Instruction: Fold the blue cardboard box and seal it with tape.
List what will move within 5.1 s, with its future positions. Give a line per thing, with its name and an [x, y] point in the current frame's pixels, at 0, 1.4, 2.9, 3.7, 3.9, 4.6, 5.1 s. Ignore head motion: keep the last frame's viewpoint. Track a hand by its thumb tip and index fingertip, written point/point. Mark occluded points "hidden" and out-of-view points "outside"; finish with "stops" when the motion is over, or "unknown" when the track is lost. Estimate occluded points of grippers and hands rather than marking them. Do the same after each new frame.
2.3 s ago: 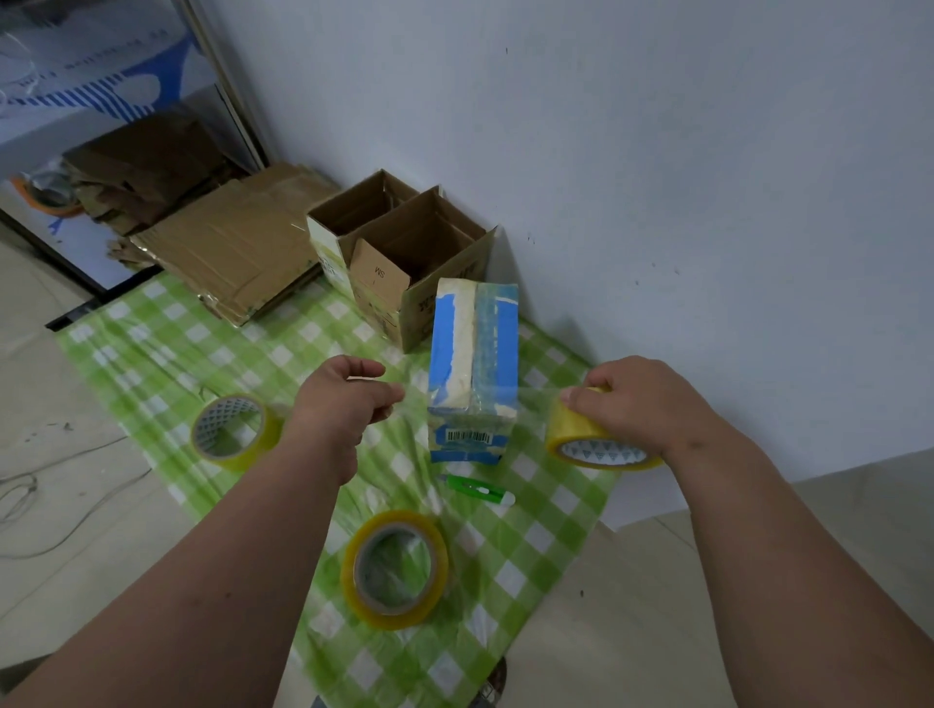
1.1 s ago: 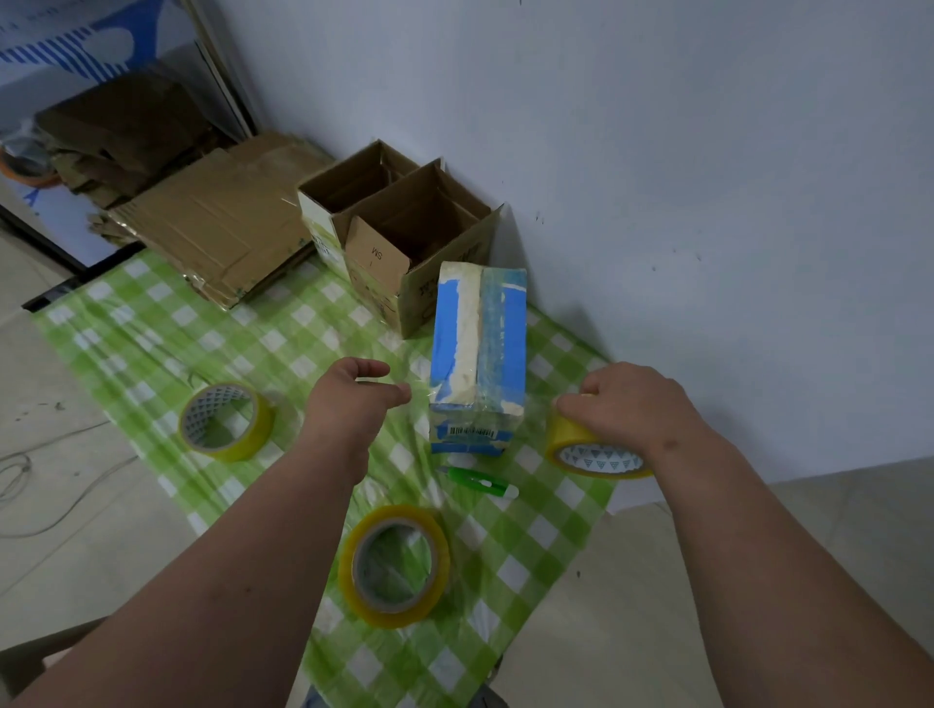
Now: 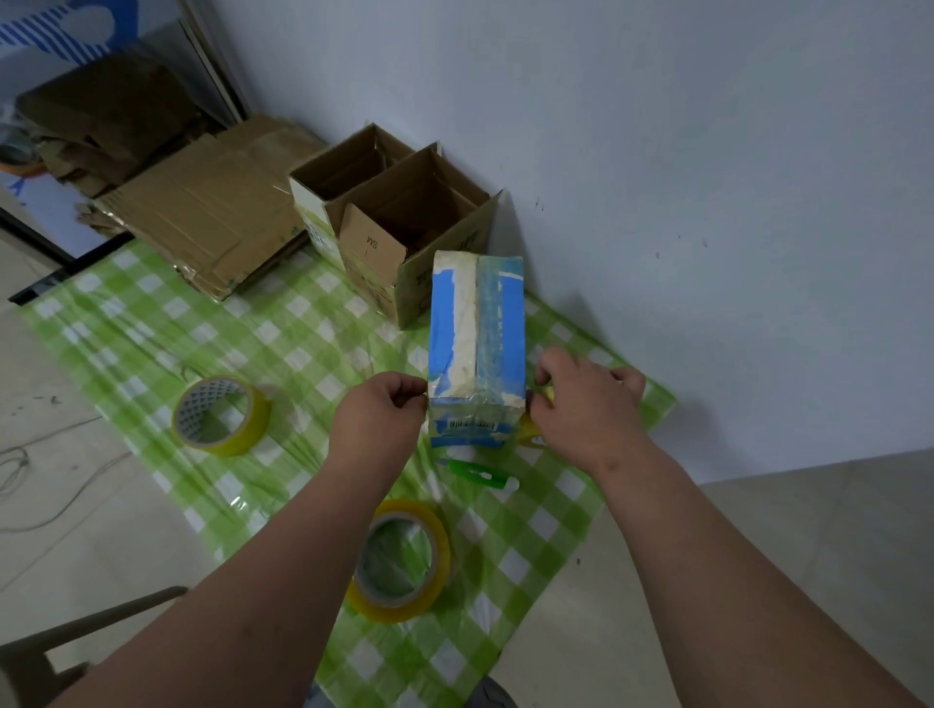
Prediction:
blue cardboard box: [476, 347] [481, 346] [489, 340] [480, 339] [478, 338] [484, 339] [471, 321]
yellowish packing tape roll: [540, 416] [542, 422] [543, 419] hidden hidden [538, 418] [468, 428]
left hand: [418, 394]/[428, 390] [425, 397]/[433, 365] [461, 382]/[438, 374] [453, 395]/[419, 378] [467, 397]/[419, 372] [441, 392]/[427, 367] [384, 315]/[389, 308]
right hand: [532, 384]/[541, 385] [524, 415]/[526, 415] [499, 402]/[533, 422] [483, 400]/[523, 412] [478, 401]/[518, 410] [508, 425]/[513, 404] [465, 417]/[456, 382]

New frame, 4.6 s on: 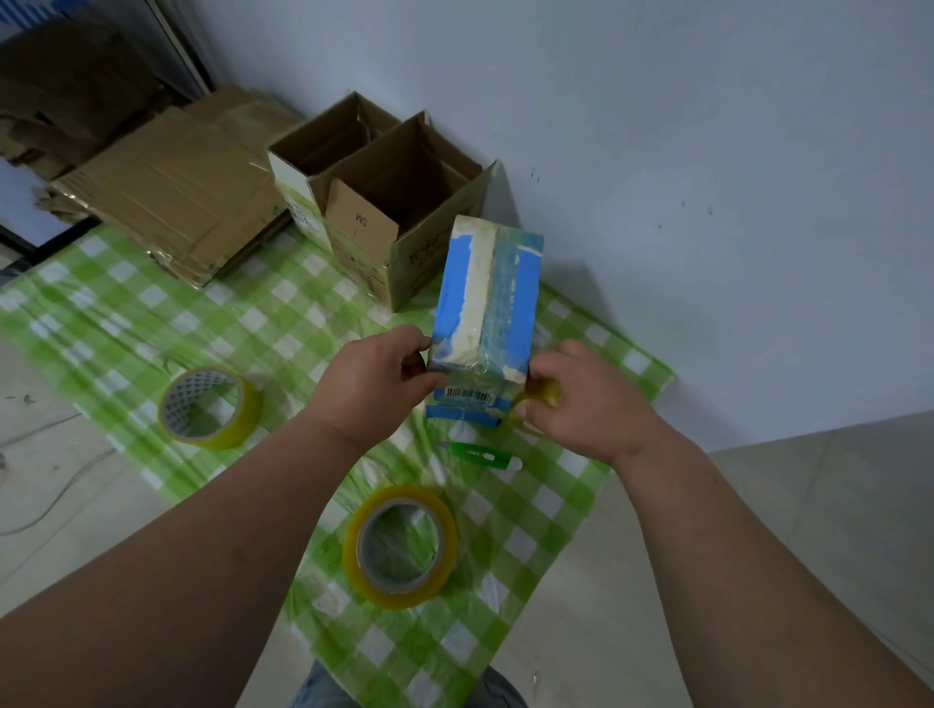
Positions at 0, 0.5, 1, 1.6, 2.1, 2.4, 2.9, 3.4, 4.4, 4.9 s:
blue cardboard box: [485, 318] [471, 300] [480, 297] [471, 281] stops
yellowish packing tape roll: [543, 397] [472, 410] [434, 419] [424, 392] [428, 407] [424, 405] [425, 403] [421, 411] [432, 408] [432, 405]
green utility knife: [485, 455] [485, 455] hidden hidden hidden hidden hidden [474, 450] [473, 368] [459, 352]
left hand: [443, 375]/[427, 349] [381, 296]/[384, 289] [435, 356]/[415, 275] [423, 313]/[400, 245] [423, 313]/[391, 238] [412, 335]/[376, 299] [406, 328]/[419, 356] [414, 371]/[415, 358] [426, 365]/[424, 348] [425, 362]/[422, 347]
right hand: [514, 405]/[517, 384] [470, 399]/[458, 363] [433, 403]/[463, 364] [420, 399]/[437, 366] [424, 401]/[430, 385] [427, 409]/[429, 385] [433, 404]/[432, 381] [489, 458]/[489, 439] [471, 366]/[462, 347] [453, 352]/[451, 329]

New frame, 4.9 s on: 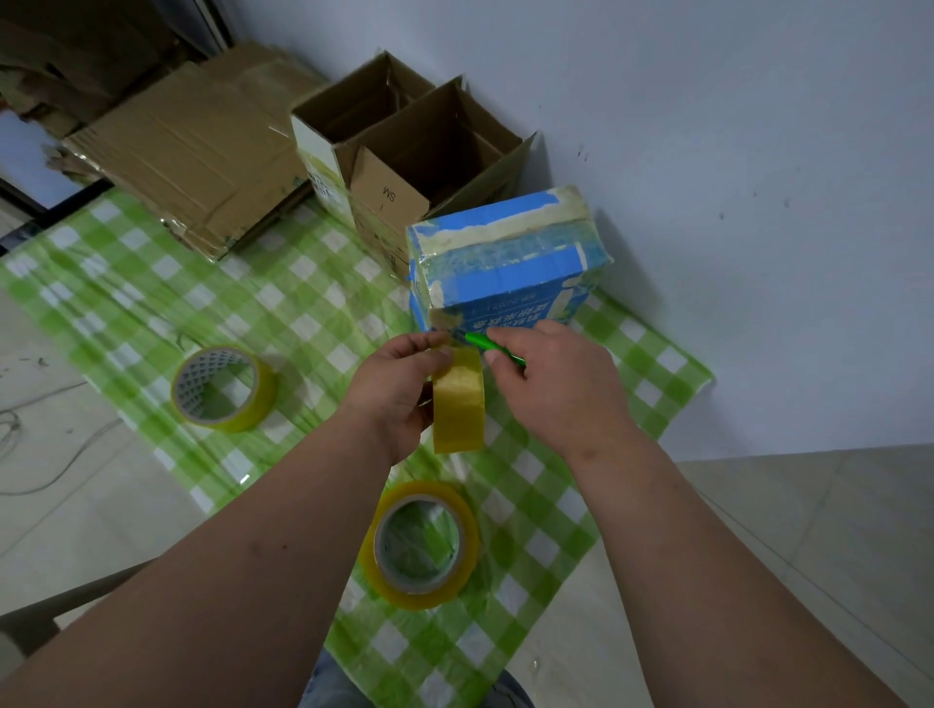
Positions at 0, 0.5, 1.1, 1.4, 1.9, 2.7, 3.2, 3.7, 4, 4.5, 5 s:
yellowish packing tape roll: [458, 400] [456, 401] [451, 401] [440, 406] [449, 401] [416, 411] [382, 407] [387, 399] [392, 393] [382, 389] [390, 387]
green utility knife: [493, 347] [483, 341] [480, 336] [510, 339] [472, 333] [509, 378] [501, 419] stops
left hand: [453, 353]/[450, 337] [450, 347]/[448, 339] [451, 339]/[442, 341] [448, 341]/[438, 343] [451, 343]/[447, 344] [418, 345]/[419, 351] [414, 313]/[393, 347] [440, 316]/[399, 345] [449, 316]/[406, 340] [443, 326]/[403, 335] [451, 312]/[402, 340]
right hand: [487, 346]/[484, 320] [480, 337]/[475, 324] [477, 332]/[475, 326] [508, 336]/[503, 331] [463, 326]/[459, 305] [526, 396]/[513, 367] [489, 324]/[520, 268] [450, 309]/[491, 249] [464, 313]/[491, 252] [486, 297]/[490, 257] [460, 309]/[490, 256]

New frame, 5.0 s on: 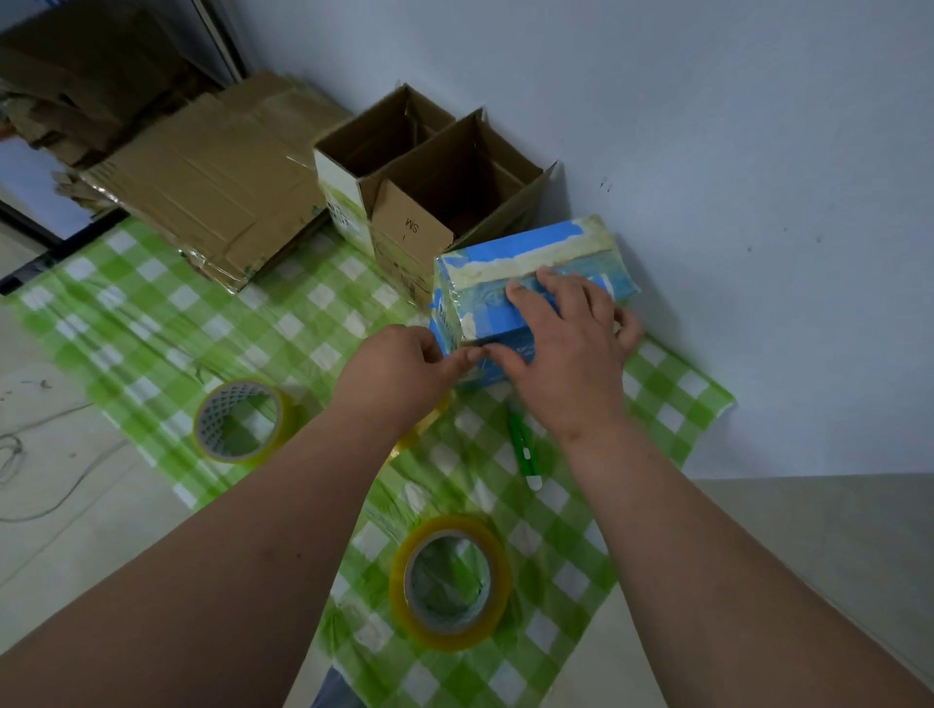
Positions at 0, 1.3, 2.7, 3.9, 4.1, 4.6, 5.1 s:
blue cardboard box: [531, 296] [541, 311] [631, 359] [530, 279] [530, 260] stops
yellowish packing tape roll: [419, 422] [433, 437] [406, 487] [373, 415] [374, 397] [423, 404] [462, 422]
left hand: [480, 345]/[429, 373] [495, 327]/[474, 367] [459, 359]/[430, 390] [450, 327]/[427, 363] [444, 316]/[419, 353] [438, 357]/[443, 351] [456, 360]/[453, 365]
right hand: [488, 342]/[517, 289] [566, 325]/[662, 261] [640, 413]/[669, 379] [491, 355]/[526, 337] [494, 332]/[535, 308] [516, 383]/[532, 362] [451, 412]/[444, 413]

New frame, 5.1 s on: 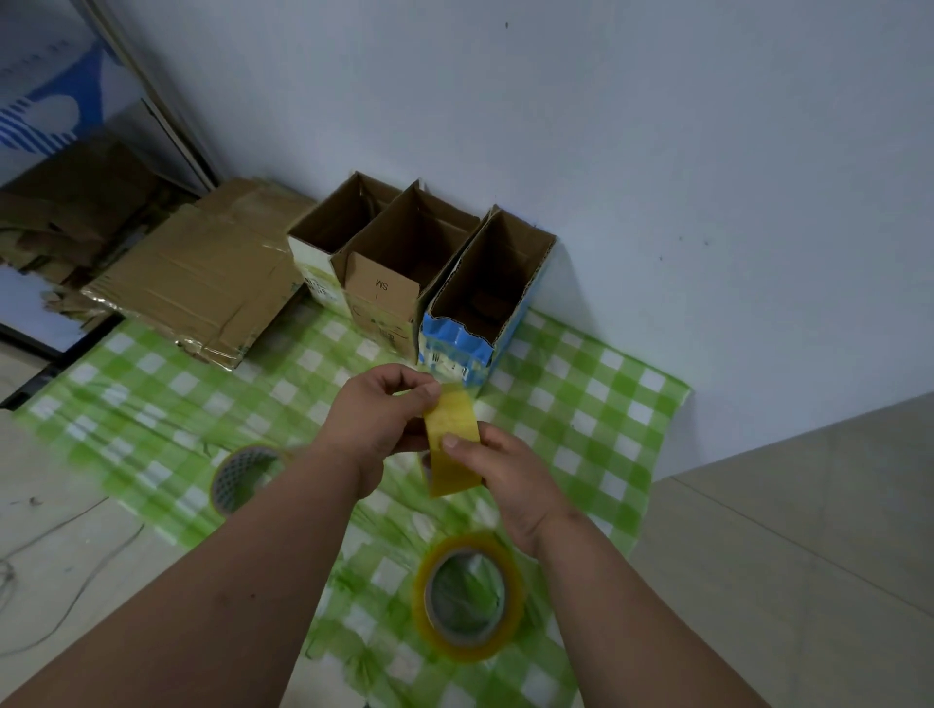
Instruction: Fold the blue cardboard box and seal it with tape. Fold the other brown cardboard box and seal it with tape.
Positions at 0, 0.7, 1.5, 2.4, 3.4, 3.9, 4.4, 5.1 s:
yellowish packing tape roll: [451, 441] [335, 412] [309, 454] [346, 486] [383, 481] [360, 506] stops
brown cardboard box with white shipping label: [204, 266] [204, 266] [204, 266] [204, 266] [204, 266] [204, 266] [207, 259] [100, 101]
left hand: [437, 389]/[435, 393] [319, 363]/[323, 359] [306, 397]/[312, 347] [332, 404]/[334, 419] [318, 444]/[317, 449] [245, 361]/[260, 352] [180, 349]/[188, 295] outside
right hand: [440, 433]/[434, 437] [323, 394]/[342, 384] [321, 404]/[311, 415] [339, 418]/[359, 409] [330, 466]/[343, 438] [308, 428]/[339, 404] [233, 335]/[244, 329] [161, 228]/[161, 234]

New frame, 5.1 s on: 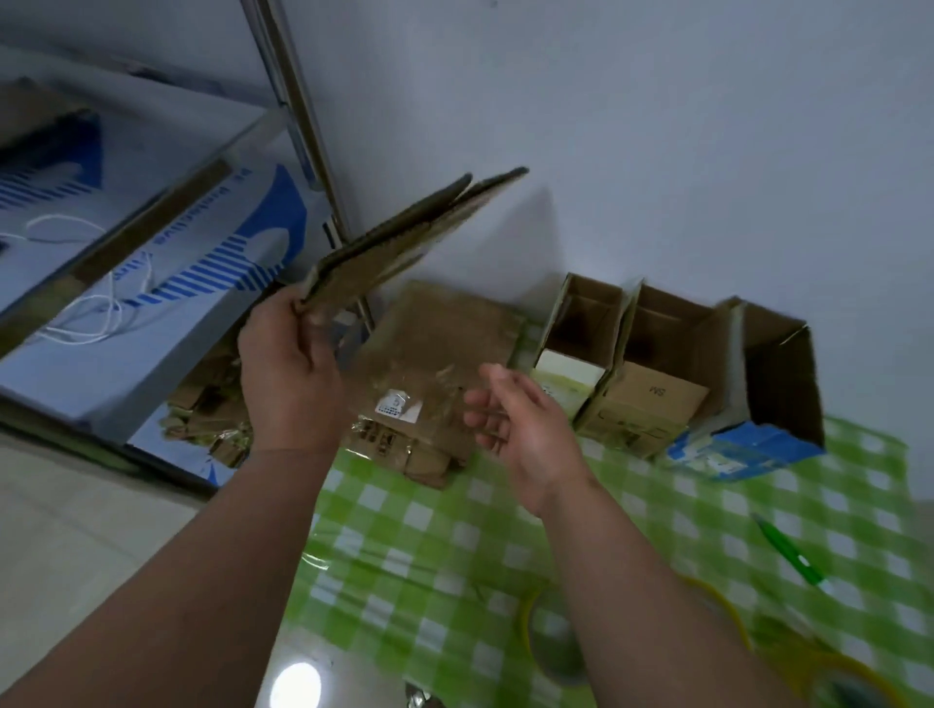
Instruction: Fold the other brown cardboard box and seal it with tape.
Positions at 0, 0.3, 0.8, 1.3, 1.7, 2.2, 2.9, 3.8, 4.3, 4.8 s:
brown cardboard box with white shipping label: [401, 245] [416, 322] [514, 481] [406, 485] [383, 504] [349, 550] [321, 593] [345, 549] [371, 531] [419, 555]
left hand: [311, 311]/[317, 305] [255, 346]/[271, 336] [320, 452]/[281, 402] [309, 416]/[335, 429] [310, 421]/[336, 439] [283, 450]/[267, 458] [205, 529]/[273, 499] [287, 505]/[290, 453] [316, 481]/[322, 464] [359, 490]/[362, 481]
right hand: [488, 371]/[478, 375] [606, 393]/[607, 386] [726, 452]/[673, 424] [531, 495]/[521, 463] [483, 530]/[490, 495] [440, 616]/[464, 547] outside/[424, 546] [421, 544]/[465, 486] [460, 531]/[476, 487] [517, 553]/[552, 504]

